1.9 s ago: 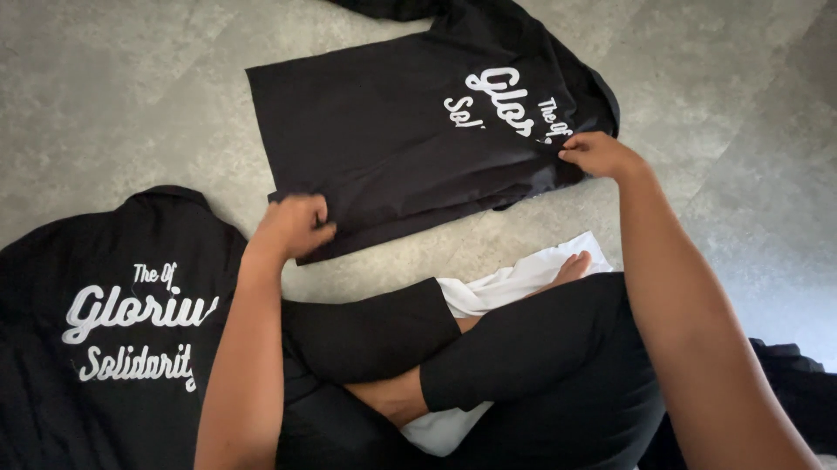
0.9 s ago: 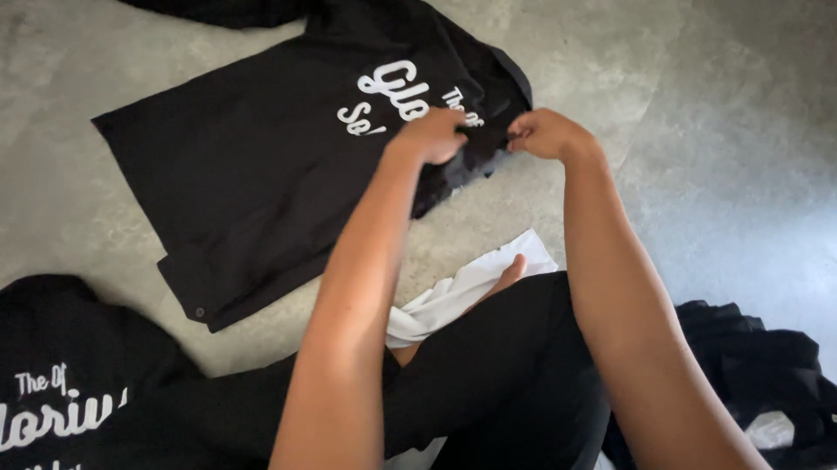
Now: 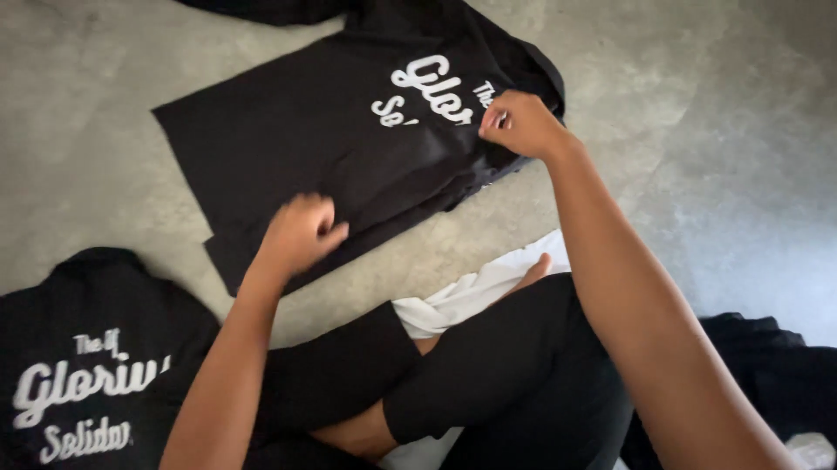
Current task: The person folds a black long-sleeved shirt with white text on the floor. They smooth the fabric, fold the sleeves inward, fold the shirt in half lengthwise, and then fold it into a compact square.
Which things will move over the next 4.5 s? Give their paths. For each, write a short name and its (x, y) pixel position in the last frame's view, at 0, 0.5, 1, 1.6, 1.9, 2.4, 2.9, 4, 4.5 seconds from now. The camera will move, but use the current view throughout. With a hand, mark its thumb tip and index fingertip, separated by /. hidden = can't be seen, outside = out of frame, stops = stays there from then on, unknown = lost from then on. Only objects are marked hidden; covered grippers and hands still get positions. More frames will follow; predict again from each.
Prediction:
black long-sleeved shirt with white text: (364, 137) (353, 147) (338, 155) (348, 151) (346, 154) (342, 155) (342, 144) (344, 148) (344, 154)
left hand: (345, 231)/(322, 232) (277, 279)/(272, 260) (282, 303)/(259, 293) (250, 249)/(243, 241) (235, 250)/(226, 242) (239, 256)/(226, 244) (222, 228)/(184, 212) (285, 264)/(275, 242) (271, 270)/(268, 266)
right hand: (481, 131)/(486, 126) (470, 184)/(468, 176) (484, 188)/(487, 189) (481, 157)/(492, 147) (486, 166)/(489, 156) (506, 178)/(513, 159) (510, 142)/(513, 123) (442, 181)/(440, 173) (456, 203)/(458, 199)

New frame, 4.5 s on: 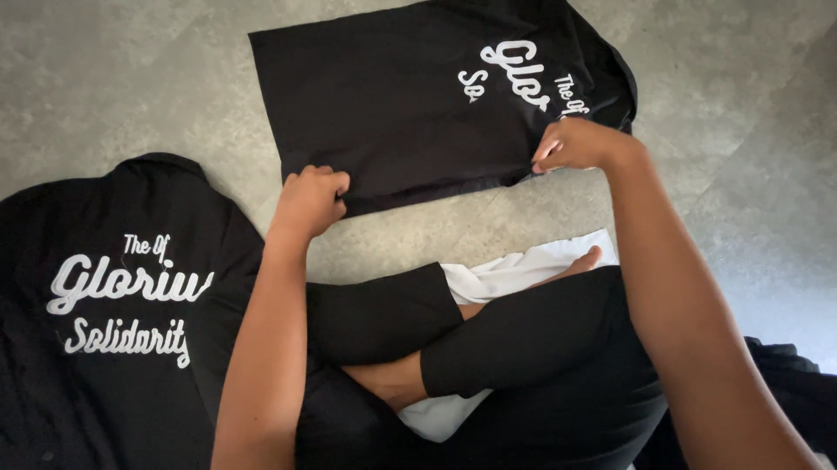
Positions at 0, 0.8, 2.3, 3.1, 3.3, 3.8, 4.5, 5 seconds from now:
black long-sleeved shirt with white text: (442, 104) (439, 111) (432, 121) (433, 118) (432, 119) (432, 117) (439, 125) (440, 125)
left hand: (339, 205)/(338, 199) (387, 193)/(368, 156) (373, 204)/(349, 161) (371, 203)/(347, 154) (377, 203)/(360, 162) (367, 203)/(352, 165) (293, 209)/(264, 188) (298, 208)/(267, 199)
right hand: (537, 172)/(536, 169) (470, 169)/(476, 124) (589, 159)/(594, 148) (566, 123)/(561, 115) (480, 161)/(478, 116) (501, 160)/(507, 125) (486, 177)/(486, 157) (511, 170)/(533, 137)

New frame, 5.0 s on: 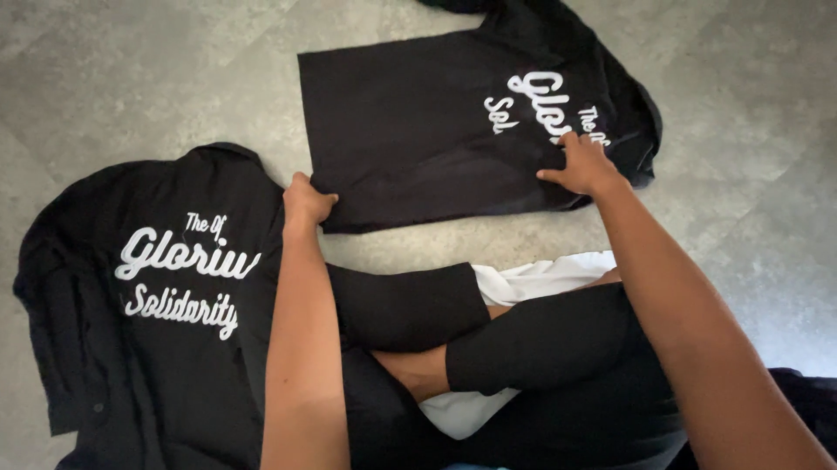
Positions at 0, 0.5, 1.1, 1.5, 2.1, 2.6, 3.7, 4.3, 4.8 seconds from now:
black long-sleeved shirt with white text: (473, 128) (471, 149) (470, 168) (459, 166) (461, 163) (471, 186) (467, 196) (465, 191) (467, 188)
left hand: (336, 197)/(309, 187) (390, 201)/(372, 181) (396, 224)/(378, 208) (351, 108)/(335, 101) (344, 77)/(340, 78) (340, 161)/(325, 158) (319, 187)/(294, 184) (320, 151)/(306, 147) (367, 139)/(353, 139)
right hand: (539, 175)/(562, 145) (536, 176)/(553, 144) (535, 211)/(551, 178) (545, 62)/(553, 68) (536, 27)/(537, 21) (583, 104)/(586, 85) (586, 145)/(604, 139) (592, 129)/(603, 139) (589, 121)/(600, 133)

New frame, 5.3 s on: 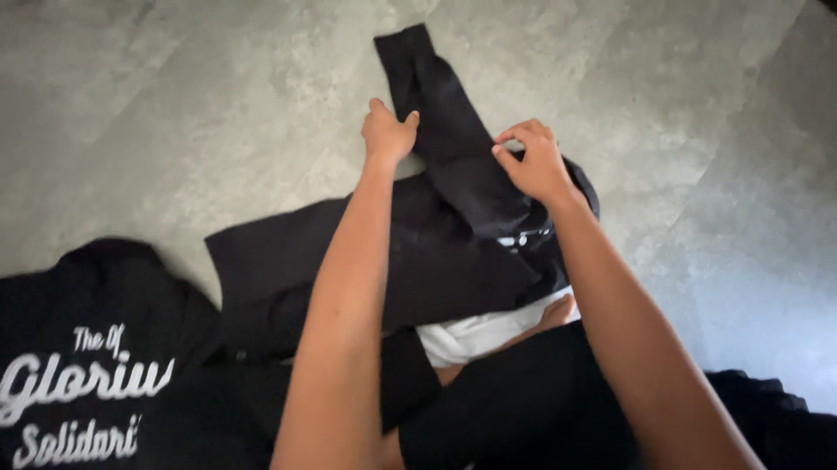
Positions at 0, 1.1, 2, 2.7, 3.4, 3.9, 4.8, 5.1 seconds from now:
black long-sleeved shirt with white text: (408, 251) (414, 263) (406, 257) (397, 256) (397, 252) (397, 258) (423, 225) (426, 225)
left hand: (417, 115)/(375, 106) (318, 296)/(317, 312) (272, 254)/(264, 241) (229, 239)/(220, 239) (331, 276)/(311, 228) (270, 267)/(235, 234) (325, 255)/(307, 212) (334, 270)/(319, 230)
right hand: (497, 150)/(498, 142) (506, 184)/(508, 174) (512, 191)/(516, 178) (517, 160)/(518, 151) (423, 228)/(434, 186) (465, 193)/(491, 156) (408, 225)/(414, 183) (426, 239)/(429, 197)

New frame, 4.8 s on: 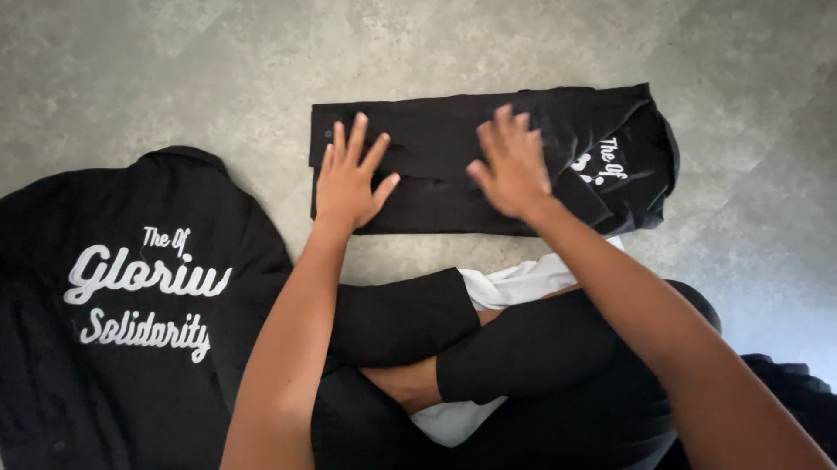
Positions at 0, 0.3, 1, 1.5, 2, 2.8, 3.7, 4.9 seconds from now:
black long-sleeved shirt with white text: (490, 164) (490, 168) (496, 177) (492, 183) (485, 184) (474, 170) (478, 168) (500, 179)
left hand: (395, 180)/(383, 137) (398, 199)/(387, 161) (439, 246)/(429, 204) (367, 247)/(340, 232) (404, 229)/(387, 190) (396, 222)/(374, 185) (398, 221)/(378, 184) (326, 176)/(322, 193)
right hand: (474, 164)/(485, 125) (487, 182)/(493, 144) (463, 219)/(477, 180) (458, 224)/(472, 186) (460, 226)/(470, 185) (487, 172)/(512, 134) (448, 206)/(451, 167) (475, 181)/(476, 170)

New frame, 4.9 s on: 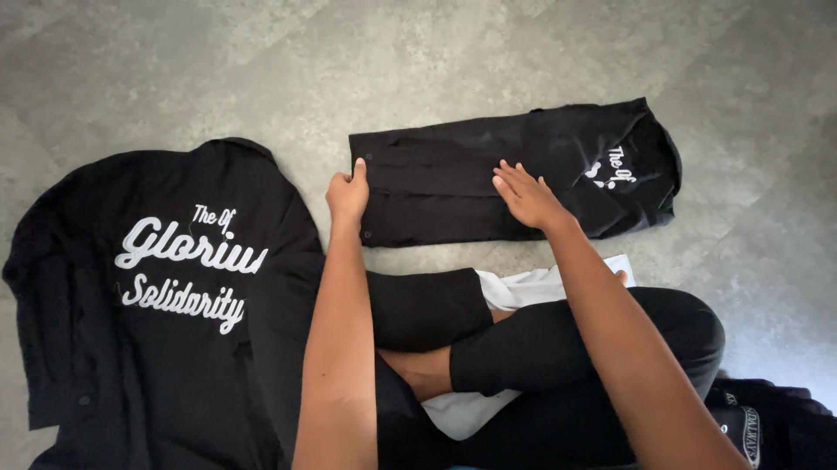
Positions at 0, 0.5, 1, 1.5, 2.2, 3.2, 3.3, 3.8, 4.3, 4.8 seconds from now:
black long-sleeved shirt with white text: (515, 179) (510, 175) (502, 169) (504, 171) (553, 169) (548, 175) (548, 174) (549, 177) (544, 173) (539, 174)
left hand: (364, 163)/(356, 182) (363, 154)/(354, 169) (367, 156)/(357, 156) (369, 155)/(359, 157) (482, 140)/(473, 152) (465, 217)/(427, 193) (469, 220)/(426, 191) (475, 225)/(429, 198) (438, 174)/(434, 180) (438, 187)/(427, 191)
right hand: (493, 178)/(494, 172) (451, 151)/(436, 139) (425, 158)/(419, 141) (430, 156)/(419, 140) (518, 140)/(509, 150) (480, 218)/(492, 217) (485, 219)/(494, 218) (493, 187)/(514, 183) (474, 185)/(501, 182) (480, 183)/(503, 160)

